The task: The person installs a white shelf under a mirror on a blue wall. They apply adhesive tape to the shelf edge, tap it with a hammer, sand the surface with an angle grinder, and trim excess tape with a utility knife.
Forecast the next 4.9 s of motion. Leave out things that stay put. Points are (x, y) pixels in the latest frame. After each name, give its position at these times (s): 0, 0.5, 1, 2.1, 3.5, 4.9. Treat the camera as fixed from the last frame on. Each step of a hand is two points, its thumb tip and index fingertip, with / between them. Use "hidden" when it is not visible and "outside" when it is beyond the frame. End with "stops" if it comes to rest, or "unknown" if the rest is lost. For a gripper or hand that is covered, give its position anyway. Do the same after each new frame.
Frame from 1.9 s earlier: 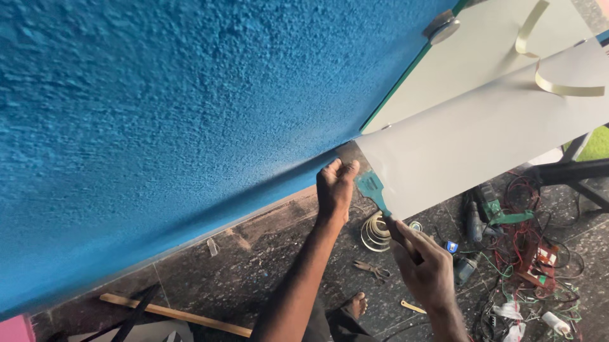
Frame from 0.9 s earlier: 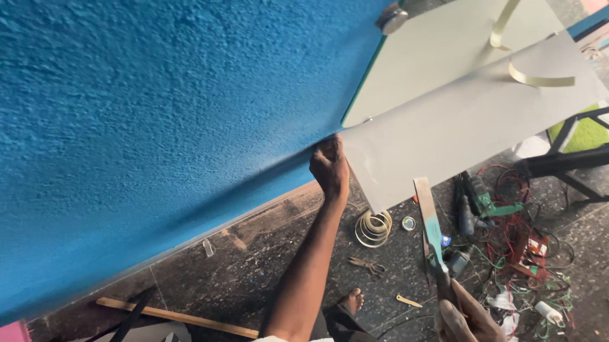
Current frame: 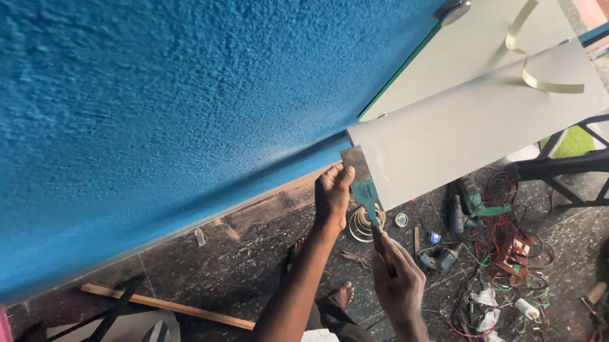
teal scraper with wooden handle: (370, 207) (366, 189) (452, 288) outside (363, 284) (363, 284)
left hand: (350, 168)/(357, 166) (348, 148)/(352, 150) (346, 168)/(357, 146) (393, 182)/(394, 146) (375, 262)/(376, 269) (496, 181)/(485, 174)
right hand: (377, 253)/(386, 236) (374, 234)/(383, 215) outside/(465, 321) outside (395, 326)/(403, 325) (591, 159)/(590, 138)

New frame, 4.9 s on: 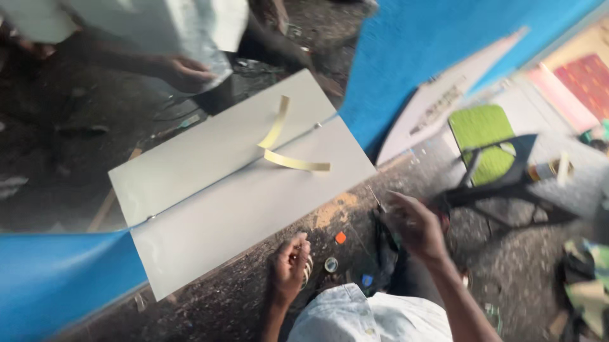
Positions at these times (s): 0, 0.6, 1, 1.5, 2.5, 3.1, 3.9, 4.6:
short cream edge banding strip: (296, 164) (282, 159) (377, 186) (372, 197) (350, 132) (326, 132) (316, 130) (315, 128)
left hand: (306, 248)/(305, 239) (327, 188)/(322, 182) (365, 203)/(349, 205) (359, 199)/(346, 206) (350, 152)/(351, 141) (334, 153)/(333, 141) (324, 151)/(321, 144) (320, 154)/(319, 146)
right hand: (387, 217)/(389, 195) (304, 161)/(296, 151) (378, 161)/(356, 163) (364, 169)/(360, 165) (327, 122)/(317, 128) (306, 122)/(300, 126) (299, 120)/(292, 124) (303, 120)/(289, 117)

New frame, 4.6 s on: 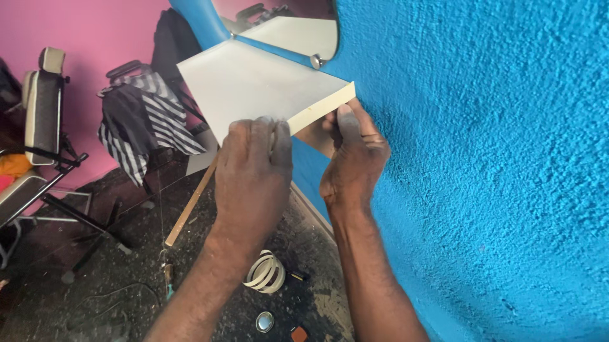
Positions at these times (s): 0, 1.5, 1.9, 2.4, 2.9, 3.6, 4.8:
short cream edge banding strip: (314, 112) (303, 115) (315, 103) (320, 104) (314, 112) (326, 102) hidden
left hand: (277, 145)/(277, 122) (254, 162)/(238, 137) (249, 159)/(244, 136) (248, 166)/(249, 141) (242, 166)/(256, 146) (254, 163)/(246, 133) outside
right hand: (343, 113)/(342, 94) (295, 131)/(288, 106) (267, 147)/(254, 138) (295, 141)/(280, 136) (339, 133)/(349, 88) (306, 165)/(306, 110) unknown

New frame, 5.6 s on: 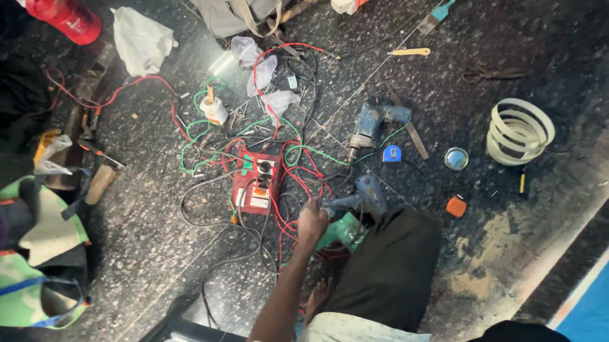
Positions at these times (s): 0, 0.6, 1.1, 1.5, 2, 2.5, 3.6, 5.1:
ball-peen hammer with wooden handle: (295, 12) (295, 12) (295, 12) (292, 32) (233, 70) hidden hidden hidden
left hand: (323, 206)/(320, 197) (297, 72)/(296, 66) (297, 25)/(288, 22) (283, 38)/(273, 38) (228, 109)/(228, 113) unknown

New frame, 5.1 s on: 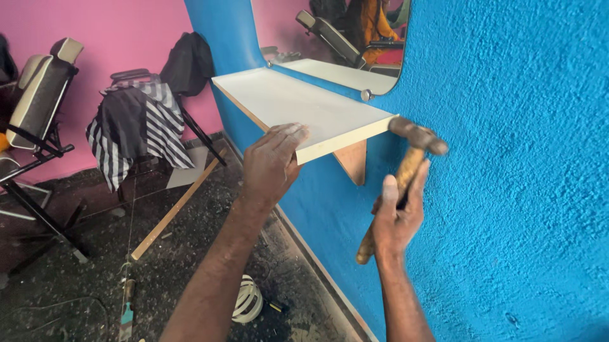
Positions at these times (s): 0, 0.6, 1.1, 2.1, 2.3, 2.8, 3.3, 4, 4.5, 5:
ball-peen hammer with wooden handle: (402, 182) (385, 192) (343, 201) (393, 190) (402, 185) (383, 191) (353, 200) (356, 199) (403, 185) (386, 192)
right hand: (387, 180)/(427, 162) (371, 193)/(409, 172) (335, 212)/(362, 189) (379, 187)/(417, 167) (387, 181)/(426, 161) (372, 189)/(408, 170) (344, 208)/(372, 186) (347, 206)/(376, 183) (386, 184)/(425, 164) (372, 194)/(410, 173)

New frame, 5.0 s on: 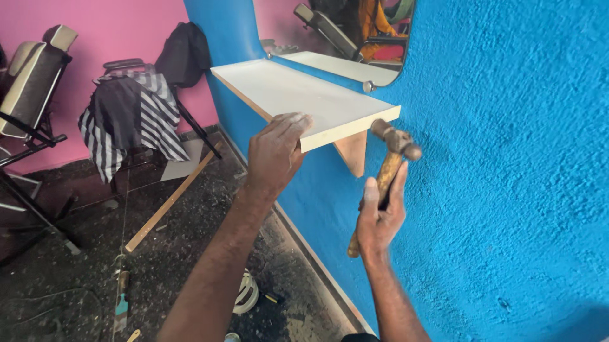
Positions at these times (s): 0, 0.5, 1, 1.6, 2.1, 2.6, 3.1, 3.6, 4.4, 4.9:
ball-peen hammer with wooden handle: (383, 181) (350, 192) (354, 191) (397, 176) (364, 187) (344, 195) (369, 186) (397, 175) (346, 193) (341, 196)
right hand: (370, 183)/(407, 163) (339, 201)/(369, 180) (338, 197)/(366, 175) (386, 172)/(424, 154) (355, 192)/(388, 174) (330, 202)/(355, 180) (357, 188)/(389, 170) (385, 172)/(421, 154) (332, 199)/(360, 177) (332, 207)/(352, 187)

